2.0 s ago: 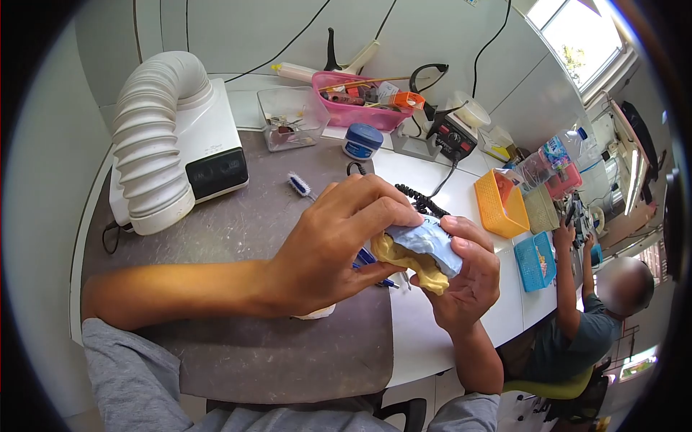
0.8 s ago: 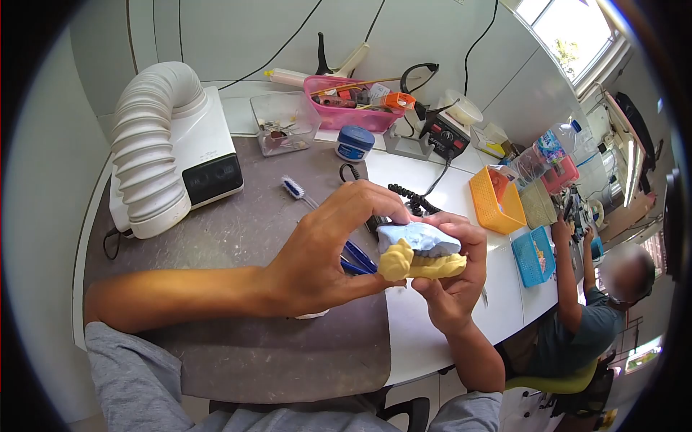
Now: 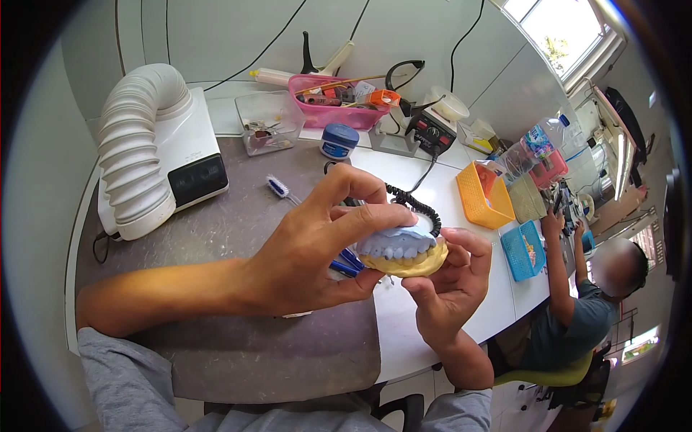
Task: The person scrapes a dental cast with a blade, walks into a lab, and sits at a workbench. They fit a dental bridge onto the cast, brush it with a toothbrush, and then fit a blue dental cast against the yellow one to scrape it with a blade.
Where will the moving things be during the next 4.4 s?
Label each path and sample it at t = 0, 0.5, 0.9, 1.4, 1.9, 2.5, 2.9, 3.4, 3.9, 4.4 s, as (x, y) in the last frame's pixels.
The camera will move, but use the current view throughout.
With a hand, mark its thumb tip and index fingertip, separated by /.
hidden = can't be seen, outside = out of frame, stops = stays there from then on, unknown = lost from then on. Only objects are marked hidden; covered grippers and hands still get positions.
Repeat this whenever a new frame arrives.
blue dental cast: (398, 241) (405, 245) (445, 226) (472, 216) (472, 211) (471, 210) (460, 193) (429, 173) (424, 187) (305, 250)
yellow full-arch dental cast: (407, 261) (411, 265) (447, 264) (467, 266) (468, 255) (465, 254) (458, 246) (439, 232) (420, 227) (331, 259)
left hand: (368, 272)/(412, 222) (376, 270)/(428, 226) (395, 245)/(478, 195) (414, 266)/(520, 158) (425, 283)/(511, 161) (427, 279)/(508, 156) (413, 283)/(504, 140) (388, 269)/(485, 115) (381, 249)/(490, 144) (301, 287)/(311, 233)
right hand: (401, 286)/(444, 230) (397, 292)/(453, 237) (403, 306)/(517, 244) (451, 311)/(548, 224) (473, 303)/(541, 201) (476, 295)/(539, 194) (492, 293)/(530, 178) (512, 265)/(486, 164) (501, 242)/(467, 156) (341, 262)/(341, 226)

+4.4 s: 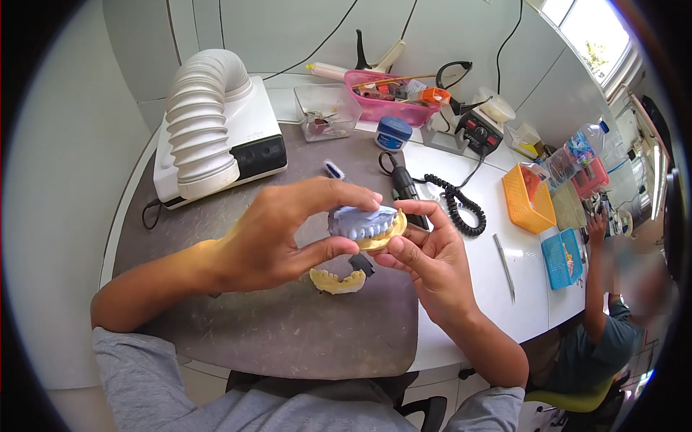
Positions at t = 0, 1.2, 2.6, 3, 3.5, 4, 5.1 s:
blue dental cast: (361, 222) (308, 255) (296, 265) (289, 276) (310, 323) (301, 317) (303, 326)
yellow full-arch dental cast: (384, 235) (378, 300) stops
metal scalpel blade tool: (504, 266) (504, 266) (504, 266) (504, 266) (504, 266) (523, 287) (344, 357)
left hand: (355, 256)/(369, 205) (285, 220)/(300, 219) (276, 254)/(294, 235) (279, 257)/(296, 240) (302, 317)/(314, 304) (306, 323)/(315, 293) (314, 360)/(321, 300)
right hand: (394, 237)/(395, 206) (395, 326)/(410, 309) (398, 223)/(396, 217) (395, 227)/(374, 212) (490, 213)/(491, 207) (519, 280)/(526, 283) (329, 358)/(344, 351)

